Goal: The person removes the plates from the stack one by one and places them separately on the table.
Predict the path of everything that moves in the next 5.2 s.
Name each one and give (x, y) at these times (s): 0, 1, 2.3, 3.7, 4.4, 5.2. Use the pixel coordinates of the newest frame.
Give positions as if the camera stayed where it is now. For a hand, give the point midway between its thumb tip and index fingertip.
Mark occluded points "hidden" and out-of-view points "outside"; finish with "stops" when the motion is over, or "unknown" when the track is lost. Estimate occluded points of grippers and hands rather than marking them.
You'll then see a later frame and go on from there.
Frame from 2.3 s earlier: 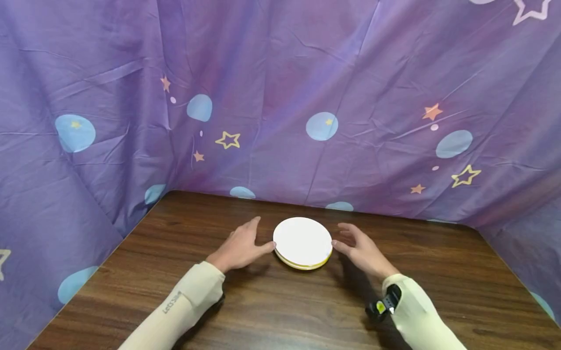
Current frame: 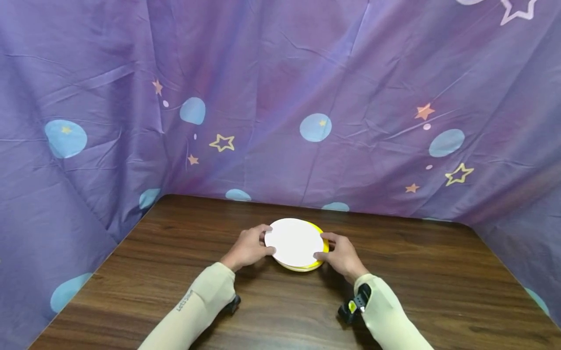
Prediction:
white plate: (295, 242) (289, 242) (279, 240) (250, 226) (225, 224) (203, 223)
left hand: (282, 237) (282, 239) (270, 235) (243, 227) (220, 228) (199, 228)

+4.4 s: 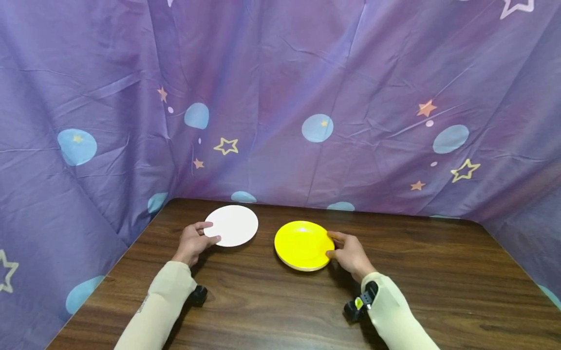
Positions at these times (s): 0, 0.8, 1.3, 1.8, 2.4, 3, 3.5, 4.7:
white plate: (231, 226) (210, 225) (196, 225) (189, 223) (185, 223) stops
left hand: (227, 230) (206, 230) (194, 230) (187, 229) (182, 230) (174, 228) (173, 226) (234, 218)

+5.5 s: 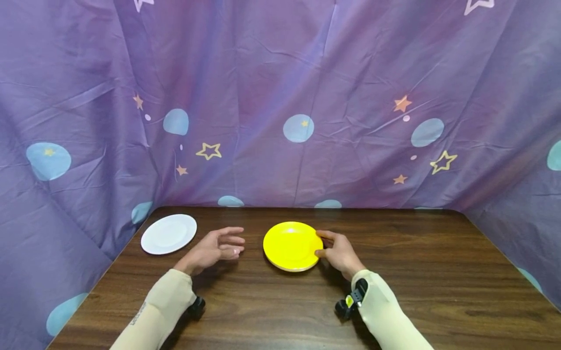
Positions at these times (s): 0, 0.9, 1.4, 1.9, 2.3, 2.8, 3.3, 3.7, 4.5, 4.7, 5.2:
yellow plate: (293, 246) (293, 246) (293, 246) (289, 246) (287, 246) (286, 246) (284, 246) (284, 245) (284, 245) (283, 246) (277, 245)
left hand: (250, 238) (272, 239) (273, 238) (274, 240) (275, 239) (275, 239) (275, 240) (275, 241) (274, 241) (273, 241) (267, 241)

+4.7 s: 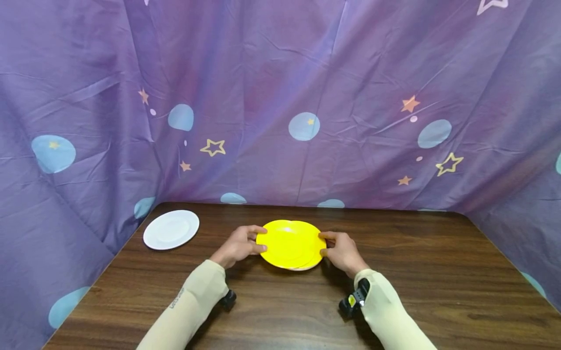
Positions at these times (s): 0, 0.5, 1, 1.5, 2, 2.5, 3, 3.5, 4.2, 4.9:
yellow plate: (286, 244) (279, 243) (272, 241) (263, 238) (254, 232) (244, 229) (236, 230) (230, 231) stops
left hand: (275, 239) (269, 239) (262, 237) (255, 236) (245, 233) (236, 231) (229, 233) (224, 234) (219, 236) (214, 237)

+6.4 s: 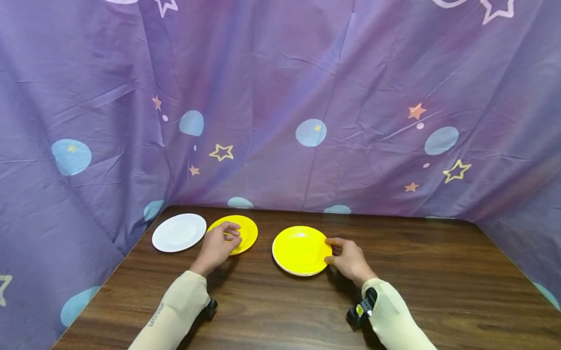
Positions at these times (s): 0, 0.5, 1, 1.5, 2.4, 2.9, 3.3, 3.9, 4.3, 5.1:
yellow plate: (302, 251) (302, 251) (302, 251) (303, 250) (305, 250) (308, 249) (310, 250) (315, 250) (319, 249) (329, 250)
left hand: (248, 232) (266, 234) (281, 241) (283, 246) stops
right hand: (332, 248) (332, 248) (333, 248) (333, 247) (332, 249) (332, 249) (334, 247) (340, 246) (343, 245) (353, 247)

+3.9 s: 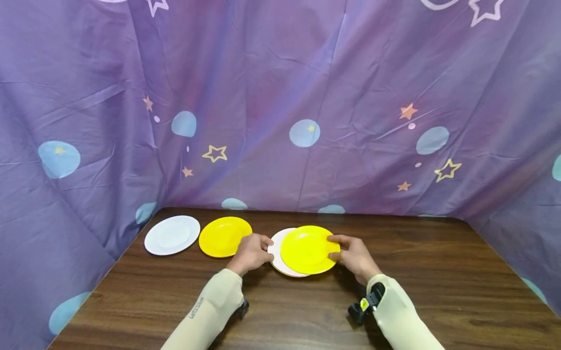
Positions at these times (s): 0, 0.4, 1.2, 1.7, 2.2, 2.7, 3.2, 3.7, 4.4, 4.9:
yellow plate: (310, 250) (314, 249) (324, 250) (332, 248) (338, 244) (347, 243) (354, 239) stops
right hand: (334, 245) (338, 245) (348, 247) (356, 246) (362, 244) (371, 242) (377, 240) stops

